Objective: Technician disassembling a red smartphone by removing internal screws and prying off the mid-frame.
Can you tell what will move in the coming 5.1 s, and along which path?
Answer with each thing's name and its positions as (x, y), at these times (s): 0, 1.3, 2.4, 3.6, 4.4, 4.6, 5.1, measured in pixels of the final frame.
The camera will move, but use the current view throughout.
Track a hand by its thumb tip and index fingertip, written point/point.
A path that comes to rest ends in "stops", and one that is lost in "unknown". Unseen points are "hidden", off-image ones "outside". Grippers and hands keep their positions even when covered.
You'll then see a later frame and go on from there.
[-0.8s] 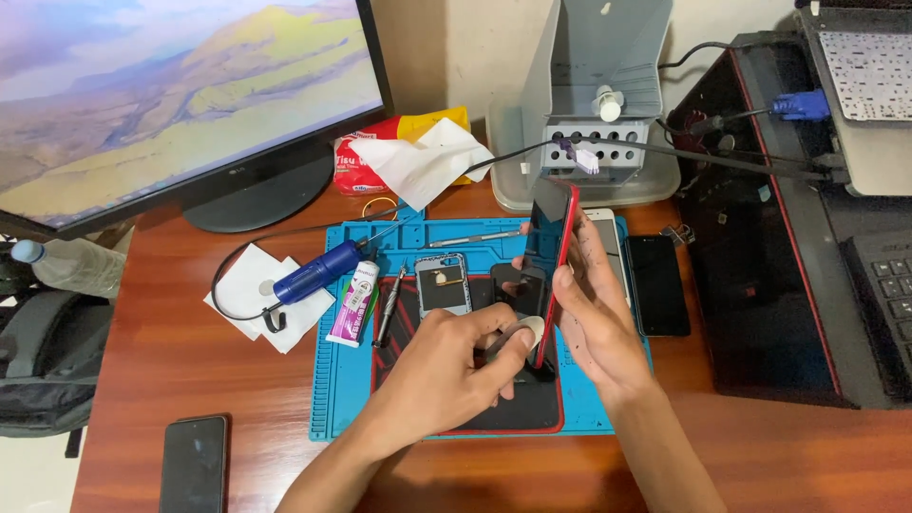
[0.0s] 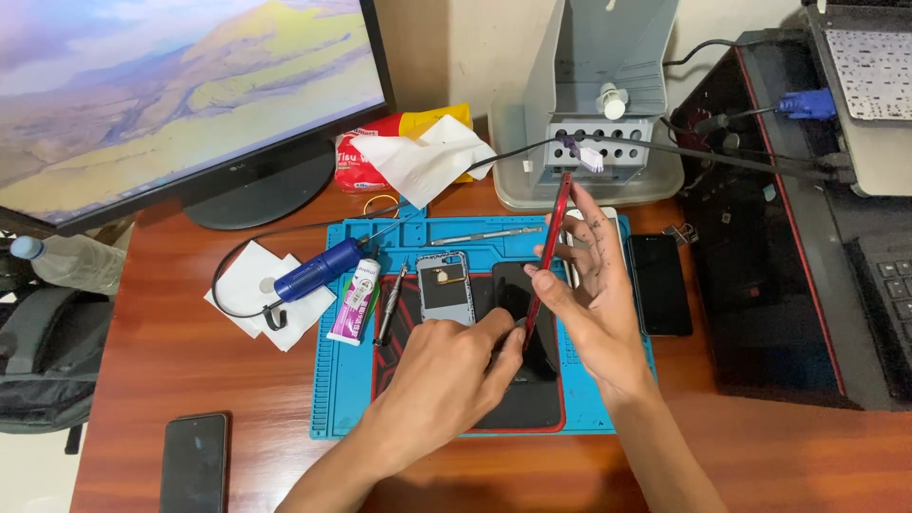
red smartphone: (547, 261) (526, 292) (534, 284) (531, 275) (550, 270) (554, 270) (547, 264)
thin round metal pry tool: (519, 329) (517, 357) (518, 349) (513, 319) (527, 327) stops
left hand: (518, 338)/(501, 343) (524, 354)/(486, 386) (521, 349)/(490, 378) (511, 328)/(495, 340) (525, 336)/(505, 356) (526, 340)/(513, 356) (526, 337)/(501, 358)
right hand: (535, 272)/(574, 191) (526, 287)/(519, 218) (534, 282)/(541, 210) (526, 278)/(554, 200) (555, 260)/(569, 198) (556, 263)/(570, 200) (536, 274)/(566, 196)

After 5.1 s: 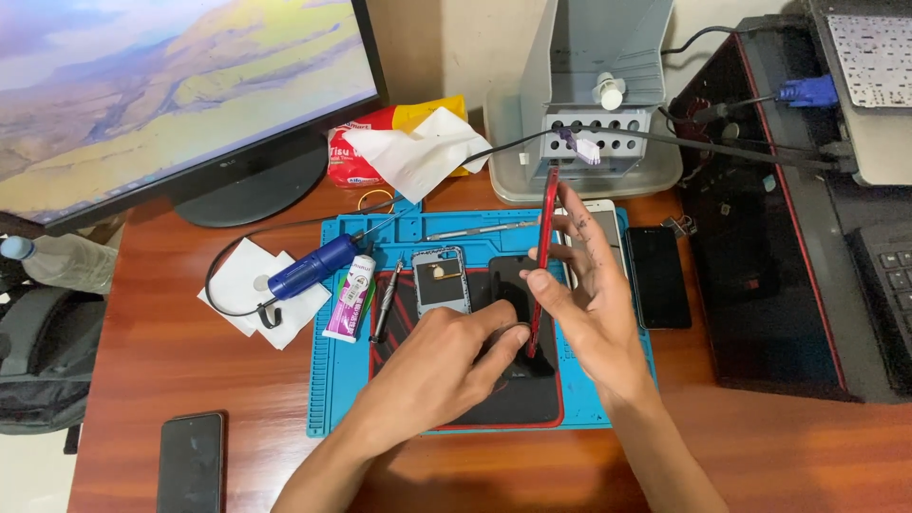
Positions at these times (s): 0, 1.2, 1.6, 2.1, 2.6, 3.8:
red smartphone: (543, 259) (535, 272) (559, 272) (567, 269) stops
thin round metal pry tool: (522, 328) (525, 350) (541, 337) (544, 336) (545, 340) hidden
left hand: (522, 335)/(497, 356) (533, 342)/(505, 382) (539, 350)/(526, 362) (545, 345)/(531, 369) (555, 341)/(532, 376) (546, 360)/(534, 366)
right hand: (532, 270)/(562, 190) (538, 277)/(544, 204) (566, 262)/(578, 199) (574, 265)/(593, 200) (578, 261)/(582, 203) (581, 281)/(601, 205)

